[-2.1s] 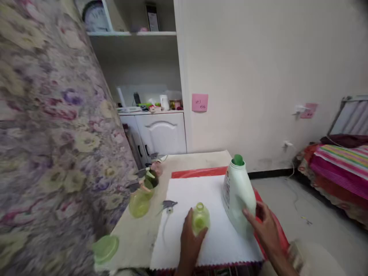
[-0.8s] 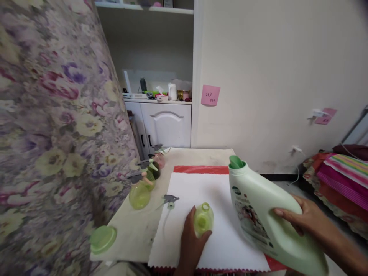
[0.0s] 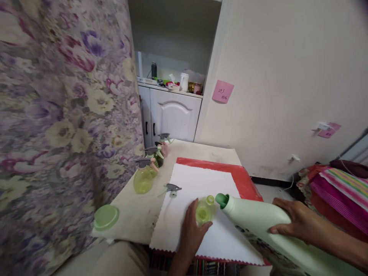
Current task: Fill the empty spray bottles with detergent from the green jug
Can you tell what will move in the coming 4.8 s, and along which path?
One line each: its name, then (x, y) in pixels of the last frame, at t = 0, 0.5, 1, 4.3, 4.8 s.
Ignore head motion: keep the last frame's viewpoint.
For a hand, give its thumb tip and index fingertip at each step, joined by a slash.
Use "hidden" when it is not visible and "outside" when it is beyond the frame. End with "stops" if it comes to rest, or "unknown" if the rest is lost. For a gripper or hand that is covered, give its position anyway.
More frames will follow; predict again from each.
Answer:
pale green detergent jug: (277, 232) (275, 231) (277, 230) (273, 217) (274, 217)
left hand: (205, 223)/(198, 200) (205, 222)/(198, 201) (213, 206)/(211, 192) (214, 202)/(216, 197) (215, 201)/(216, 197)
right hand: (271, 228)/(274, 219) (266, 225)/(255, 201) (267, 223)/(255, 200) (262, 215)/(255, 200) (262, 214)/(256, 199)

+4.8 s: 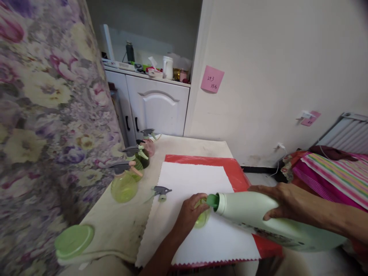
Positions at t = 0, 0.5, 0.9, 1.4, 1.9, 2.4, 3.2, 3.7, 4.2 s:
pale green detergent jug: (275, 219) (275, 218) (274, 217) (272, 217) (270, 213) (269, 211) stops

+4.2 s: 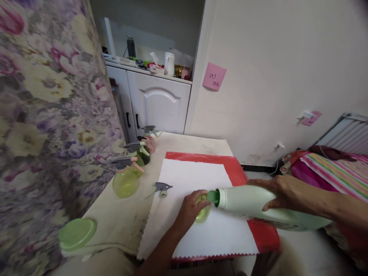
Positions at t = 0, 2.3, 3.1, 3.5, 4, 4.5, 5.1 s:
pale green detergent jug: (268, 206) hidden (269, 207) (269, 207) (269, 212) (269, 223) (243, 175)

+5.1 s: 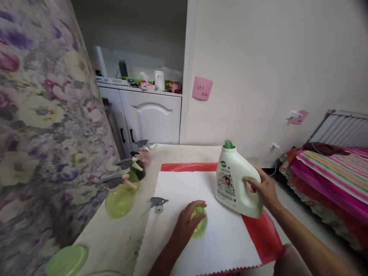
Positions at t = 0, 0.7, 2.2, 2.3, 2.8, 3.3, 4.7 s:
pale green detergent jug: (237, 182) (228, 179) stops
translucent yellow-green spray bottle body: (199, 222) (198, 221) (198, 223) (198, 223) (198, 223) (198, 221) (210, 232)
grey trigger spray head with tube: (158, 203) (158, 203) (158, 203) (158, 203) (158, 203) (163, 196) (204, 192)
left hand: (203, 214)/(205, 204) (202, 217)/(204, 204) (170, 238)/(169, 229) (165, 224)/(164, 217) (164, 209)/(161, 210) (174, 210)/(165, 203) (223, 206)/(211, 194)
right hand: (245, 177)/(249, 164) (238, 187)/(239, 178) (228, 238)/(220, 228) (227, 239)/(220, 228) (206, 247)/(205, 209) (197, 243)/(199, 204) (210, 254)/(209, 215)

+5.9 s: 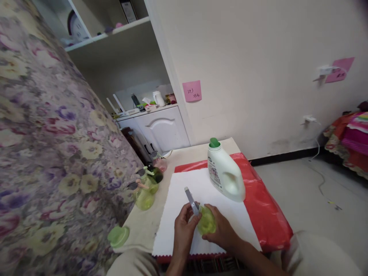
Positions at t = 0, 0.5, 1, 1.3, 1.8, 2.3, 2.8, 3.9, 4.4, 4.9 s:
translucent yellow-green spray bottle body: (206, 221) (206, 221) (207, 221) (207, 221) (207, 221) (207, 220) (208, 227) (207, 229) stops
grey trigger spray head with tube: (191, 201) (193, 201) (197, 200) (197, 202) (198, 201) (199, 202) (193, 199) (194, 197) (191, 199) (191, 197)
right hand: (206, 239)/(205, 206) (206, 240)/(205, 205) (205, 239)/(205, 205) (205, 240)/(205, 205) (205, 239)/(206, 205) (205, 240)/(205, 205) (206, 246)/(204, 206) stops

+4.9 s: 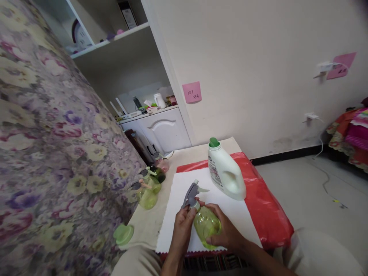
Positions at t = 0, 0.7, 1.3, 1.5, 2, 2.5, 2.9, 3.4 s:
translucent yellow-green spray bottle body: (208, 227) (211, 223) (217, 230) (214, 228) (210, 221) (212, 231) (210, 224) (210, 226)
right hand: (208, 244)/(205, 208) (218, 213)/(205, 212) (214, 208)/(205, 222) (214, 205)/(202, 215) (215, 205)/(201, 217) (214, 207)/(198, 221) (213, 206)/(198, 222) (214, 209)/(199, 220)

